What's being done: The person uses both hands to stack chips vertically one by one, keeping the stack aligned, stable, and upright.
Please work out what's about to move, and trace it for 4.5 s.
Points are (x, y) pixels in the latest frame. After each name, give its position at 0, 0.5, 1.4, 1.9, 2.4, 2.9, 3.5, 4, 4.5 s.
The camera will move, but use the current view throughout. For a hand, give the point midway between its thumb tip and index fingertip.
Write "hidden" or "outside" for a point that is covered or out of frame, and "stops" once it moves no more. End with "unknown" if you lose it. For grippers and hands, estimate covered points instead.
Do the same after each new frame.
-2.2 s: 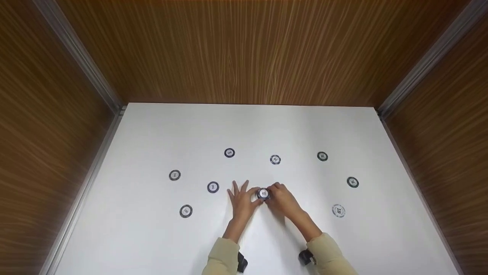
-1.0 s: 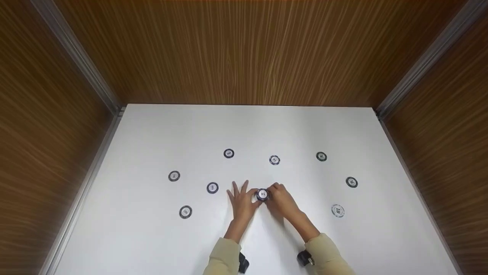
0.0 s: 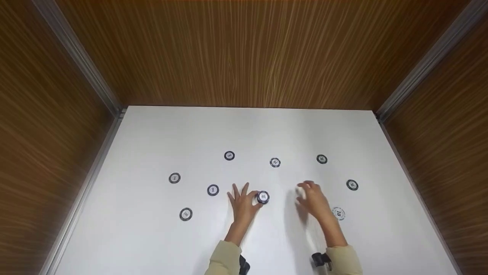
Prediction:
white poker chip: (339, 214) (338, 212) (334, 209) (330, 208) (318, 201) (306, 199) (293, 194) (279, 193) (268, 193)
right hand: (302, 190) (323, 198) (337, 206) (333, 206) (320, 199) (308, 198) (297, 193) (281, 191) (271, 191)

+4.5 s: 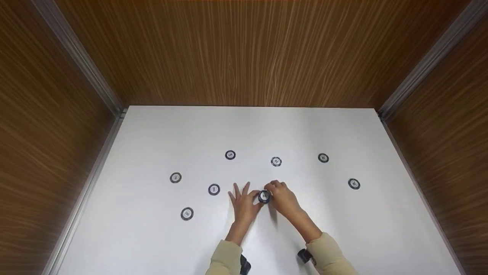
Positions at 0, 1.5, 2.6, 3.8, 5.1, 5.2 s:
right hand: (272, 190) (265, 195) (264, 194) (266, 194) (328, 171) (332, 169)

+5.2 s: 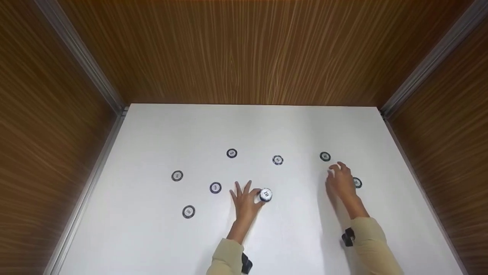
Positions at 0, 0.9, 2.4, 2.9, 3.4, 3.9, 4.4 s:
green poker chip: (357, 183) hidden (315, 185) (309, 188) (304, 189) (297, 189) (287, 190)
right hand: (334, 168) (353, 177) (318, 183) (311, 186) (304, 187) (298, 187) (288, 189)

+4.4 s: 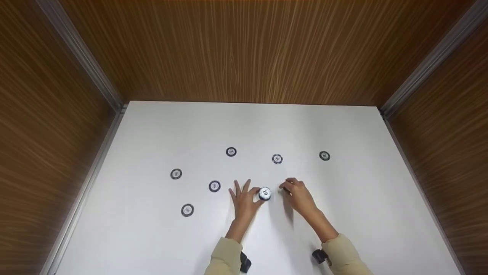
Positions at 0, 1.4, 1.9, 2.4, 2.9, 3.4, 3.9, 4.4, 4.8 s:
green poker chip: (286, 189) (267, 192) stops
right hand: (287, 189) (268, 191) stops

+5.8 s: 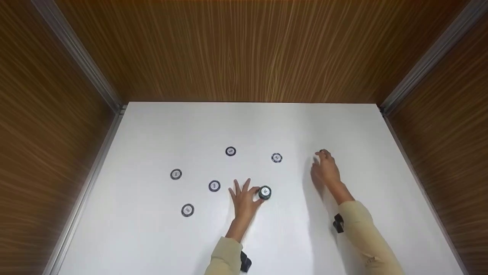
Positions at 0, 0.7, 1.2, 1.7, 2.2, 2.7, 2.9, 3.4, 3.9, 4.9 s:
green poker chip: (324, 153) (323, 153) (321, 157) (318, 162) (306, 169) (293, 176) (291, 178) (285, 180) (277, 180) (265, 186)
right hand: (318, 157) (321, 152) (324, 154) (321, 159) (306, 165) (294, 174) (291, 176) (284, 180) (276, 182) (265, 188)

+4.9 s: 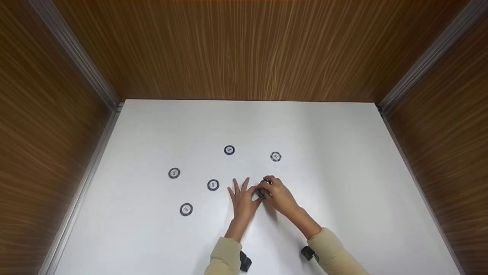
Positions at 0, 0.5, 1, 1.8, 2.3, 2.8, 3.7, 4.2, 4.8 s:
right hand: (264, 187) (264, 188) (263, 190) (263, 191) (263, 190) (272, 175) (279, 160) stops

